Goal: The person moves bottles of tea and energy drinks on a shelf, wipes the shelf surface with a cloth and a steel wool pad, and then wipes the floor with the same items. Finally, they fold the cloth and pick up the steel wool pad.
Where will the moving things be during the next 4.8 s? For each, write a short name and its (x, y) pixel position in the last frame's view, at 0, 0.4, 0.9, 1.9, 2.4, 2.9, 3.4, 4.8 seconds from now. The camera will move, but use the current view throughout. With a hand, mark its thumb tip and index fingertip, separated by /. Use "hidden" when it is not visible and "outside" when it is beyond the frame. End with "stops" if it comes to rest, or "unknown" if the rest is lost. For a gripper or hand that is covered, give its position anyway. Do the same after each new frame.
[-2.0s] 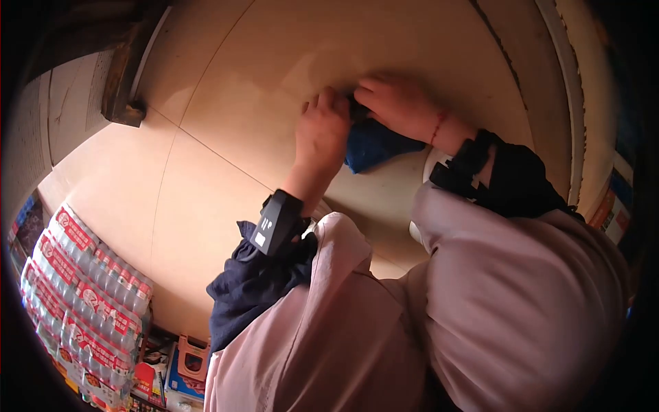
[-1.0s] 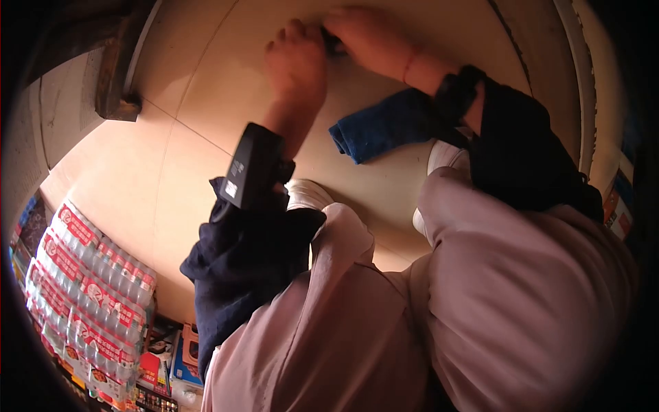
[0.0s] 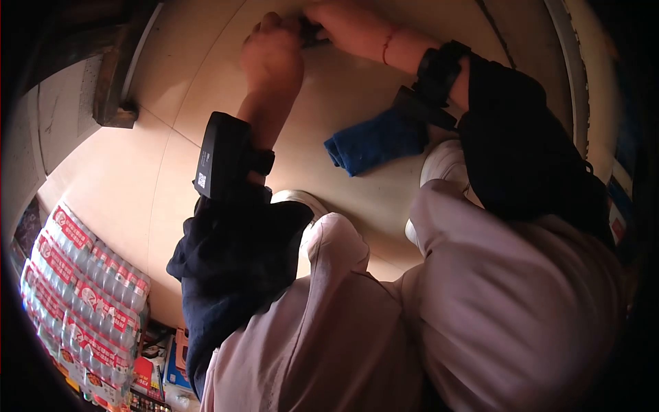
folded blue cloth: (376, 141) (376, 141) (376, 141) (376, 141) (378, 133) (357, 90) (288, 13) (338, 145)
steel wool pad: (309, 31) (342, 107) (306, 44) (303, 70) (440, 37) (447, 37) stops
left hand: (293, 41)/(293, 35) (335, 125)/(335, 121) (294, 57)/(296, 53) (291, 82)/(290, 76) (388, 191)/(399, 153) (368, 160)/(357, 107) (302, 72)/(291, 29) (351, 209)/(341, 169)
right hand: (323, 29)/(317, 26) (358, 114)/(356, 111) (322, 50)/(320, 43) (321, 69)/(318, 65) (450, 53)/(447, 31) (398, 147)/(374, 118) (333, 54)/(303, 30) (388, 176)/(350, 160)

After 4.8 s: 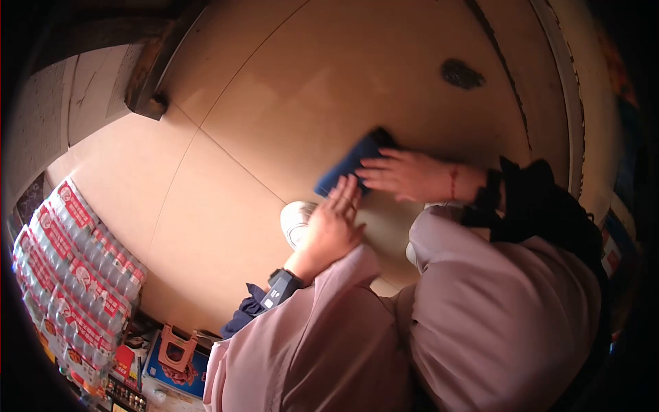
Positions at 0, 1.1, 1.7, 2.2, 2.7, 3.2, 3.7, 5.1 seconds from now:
folded blue cloth: (353, 165) (326, 154) (254, 107) (407, 139) (423, 150) (422, 149) (512, 148) (509, 140)
steel wool pad: (461, 74) (461, 74) (461, 74) (461, 74) (461, 77) (479, 99) (527, 194) hidden
left hand: (360, 224)/(355, 187) (336, 214)/(328, 180) (276, 163)/(254, 123) (383, 200)/(403, 167) (393, 169)/(415, 143) (390, 154)/(387, 136) (518, 152)/(525, 132) (475, 165)/(497, 146)
right hand: (397, 198)/(364, 179) (370, 188)/(339, 172) (291, 150)/(265, 129) (426, 188)/(415, 164) (470, 110)/(471, 88) (484, 113)/(500, 96) (528, 205)/(537, 194) (500, 184)/(509, 164)

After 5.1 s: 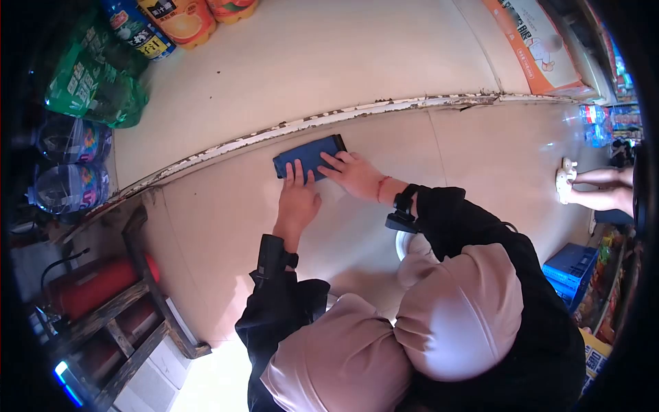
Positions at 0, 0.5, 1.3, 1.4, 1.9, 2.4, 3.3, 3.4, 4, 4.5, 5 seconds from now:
folded blue cloth: (310, 159) (333, 179) (355, 158) (355, 152) (372, 175) (373, 198) (334, 234) (334, 248) (351, 238) (354, 161) (384, 201)
steel wool pad: hidden hidden hidden hidden hidden hidden hidden hidden (429, 188) (373, 149) (404, 198)
left hand: (319, 203)/(310, 175) (345, 226)/(335, 195) (365, 205)/(353, 173) (366, 199)/(353, 168) (380, 215)/(368, 189) (375, 243)/(367, 213) (339, 276)/(333, 251) (341, 287)/(335, 266) (341, 251)/(331, 241) (351, 195)/(338, 157) (390, 210)/(396, 179)
right hand: (344, 183)/(325, 170) (368, 198)/(349, 189) (386, 178)/(372, 168) (387, 176)/(373, 166) (402, 191)/(386, 182) (404, 211)/(389, 206) (368, 239)/(353, 238) (369, 250)/(354, 250) (432, 195)/(420, 182) (391, 160)/(364, 133) (401, 211)/(369, 184)

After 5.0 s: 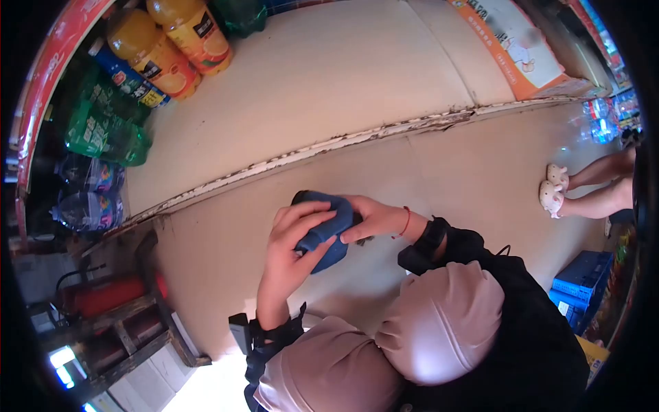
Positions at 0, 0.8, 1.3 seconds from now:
steel wool pad: (359, 227) (364, 215) (444, 147)
left hand: (328, 239)/(328, 211) (327, 227)/(308, 207) (308, 225)/(289, 206)
right hand: (342, 240)/(320, 216) (342, 218)/(336, 213) (437, 126)/(432, 123)

